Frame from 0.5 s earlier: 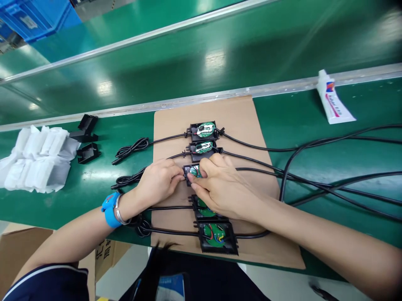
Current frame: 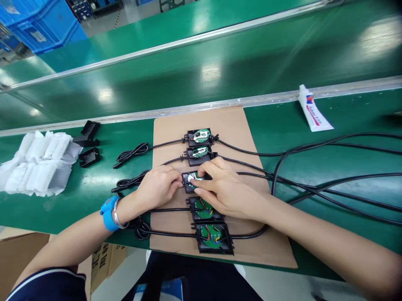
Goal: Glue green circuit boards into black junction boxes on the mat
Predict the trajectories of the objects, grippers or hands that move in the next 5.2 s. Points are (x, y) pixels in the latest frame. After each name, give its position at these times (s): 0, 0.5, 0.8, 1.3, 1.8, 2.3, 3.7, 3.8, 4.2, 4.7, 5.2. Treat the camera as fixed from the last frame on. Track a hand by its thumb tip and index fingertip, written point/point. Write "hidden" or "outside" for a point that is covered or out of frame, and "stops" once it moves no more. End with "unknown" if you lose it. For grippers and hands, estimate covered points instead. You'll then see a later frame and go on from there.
junction box with circuit board and cables: (199, 154) (200, 154) (202, 150) (199, 155) (196, 156) (196, 154) (202, 157) (203, 157) (202, 154) (196, 157) (189, 158)
left hand: (179, 180)/(180, 181) (174, 158)/(177, 160) (180, 157)/(178, 166) (182, 159)/(177, 167) (179, 157)/(177, 163) (178, 156)/(180, 158) (192, 166)/(192, 172) (192, 164)/(195, 169) (193, 167)/(203, 165) (180, 159)/(186, 153) (180, 159)/(183, 161)
right hand: (200, 185)/(196, 183) (229, 156)/(223, 156) (233, 151)/(230, 156) (219, 151)/(213, 152) (207, 160)/(202, 159) (207, 160)/(202, 161) (215, 155)/(219, 162) (216, 155)/(219, 161) (218, 156)/(215, 162) (210, 158)/(202, 154) (190, 165)/(193, 164)

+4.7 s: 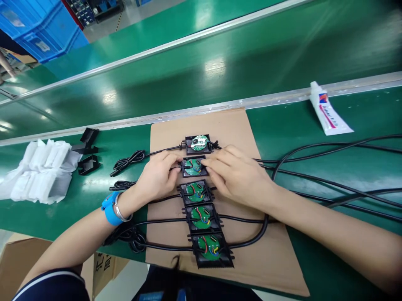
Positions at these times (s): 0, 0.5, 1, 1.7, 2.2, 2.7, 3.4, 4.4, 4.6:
left hand: (177, 168)/(183, 162) (177, 167)/(180, 170) (175, 168)/(178, 170) (176, 144)/(175, 150) (185, 142)/(180, 146) (180, 146)/(183, 146) (179, 145)/(180, 148) (193, 154)/(197, 153) (194, 155)/(194, 155)
right hand: (207, 169)/(199, 163) (187, 176)/(191, 173) (181, 177)/(186, 172) (229, 149)/(216, 143) (209, 144)/(203, 148) (206, 147)/(197, 146) (207, 149)/(198, 149) (216, 149)/(218, 156) (214, 142)/(212, 147)

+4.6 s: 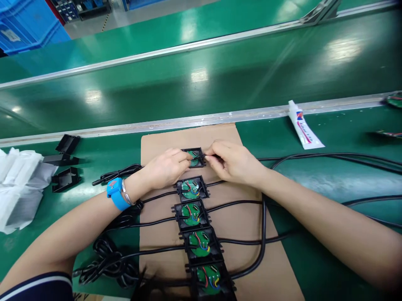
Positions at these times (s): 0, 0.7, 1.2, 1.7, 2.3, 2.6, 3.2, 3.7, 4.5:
junction box with circuit board and cables: (195, 157) (197, 159) (196, 156) (197, 158) (195, 161) (184, 162) (180, 161) (182, 162) (194, 171)
junction box with circuit board and cables: (192, 215) (192, 215) (192, 215) (192, 215) (192, 215) (192, 215) (192, 215) (192, 215) (186, 209)
left hand: (189, 169)/(189, 168) (187, 167)/(197, 162) (184, 166)/(197, 159) (185, 166)/(196, 163) (183, 162)/(191, 152) (173, 159)/(173, 163) (174, 160)/(173, 164) (175, 160)/(174, 165) (175, 240)/(186, 221)
right hand: (210, 157)/(208, 161) (207, 159)/(206, 161) (206, 155)/(205, 158) (208, 159)/(208, 163) (208, 159)/(206, 161) (191, 165)/(192, 166) (177, 171)/(183, 164) (181, 171)/(185, 166) (191, 239)/(188, 228)

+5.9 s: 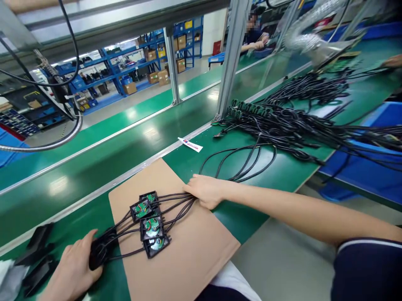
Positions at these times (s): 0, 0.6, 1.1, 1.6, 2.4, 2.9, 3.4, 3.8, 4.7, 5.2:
junction box with circuit board and cables: (148, 201) (78, 170) outside stops
junction box with circuit board and cables: (151, 226) (84, 181) outside stops
junction box with circuit board and cables: (156, 243) (87, 191) outside stops
three empty black box shells: (38, 255) (39, 269) (41, 282) (50, 300) outside (173, 220) (157, 224) stops
white wrapping sheet: hidden hidden outside outside outside outside outside outside (69, 269) (92, 257)
left hand: (98, 262)/(100, 234) (74, 193)/(66, 191) (54, 259)/(52, 244) outside/(37, 292) outside outside/(40, 291) outside outside outside outside

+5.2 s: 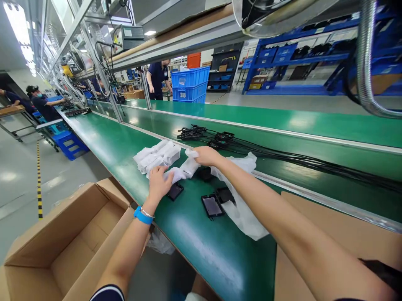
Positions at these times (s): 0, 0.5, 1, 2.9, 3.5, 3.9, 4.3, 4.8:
two empty black box shells: (217, 201) (217, 201) (217, 201) (217, 201) (217, 201) (217, 201) (213, 201) (371, 216)
white wrapping sheet: (242, 196) (239, 198) (235, 201) hidden hidden hidden hidden hidden
white wrapping sheet: (181, 171) (184, 161) (175, 157) hidden hidden hidden hidden hidden
left hand: (172, 176)/(171, 171) (168, 169)/(169, 169) (180, 176)/(171, 162) unknown
right hand: (191, 162)/(191, 159) (197, 146)/(196, 151) (176, 150)/(181, 150) unknown

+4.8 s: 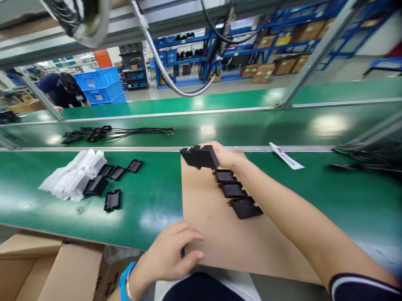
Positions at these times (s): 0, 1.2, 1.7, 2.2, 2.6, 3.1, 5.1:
two empty black box shells: (200, 157) (223, 158) (225, 155) (225, 155) hidden hidden hidden
left hand: (200, 256)/(205, 242) (212, 214)/(220, 206) unknown
right hand: (198, 152)/(199, 155) (229, 160)/(223, 155) outside outside unknown

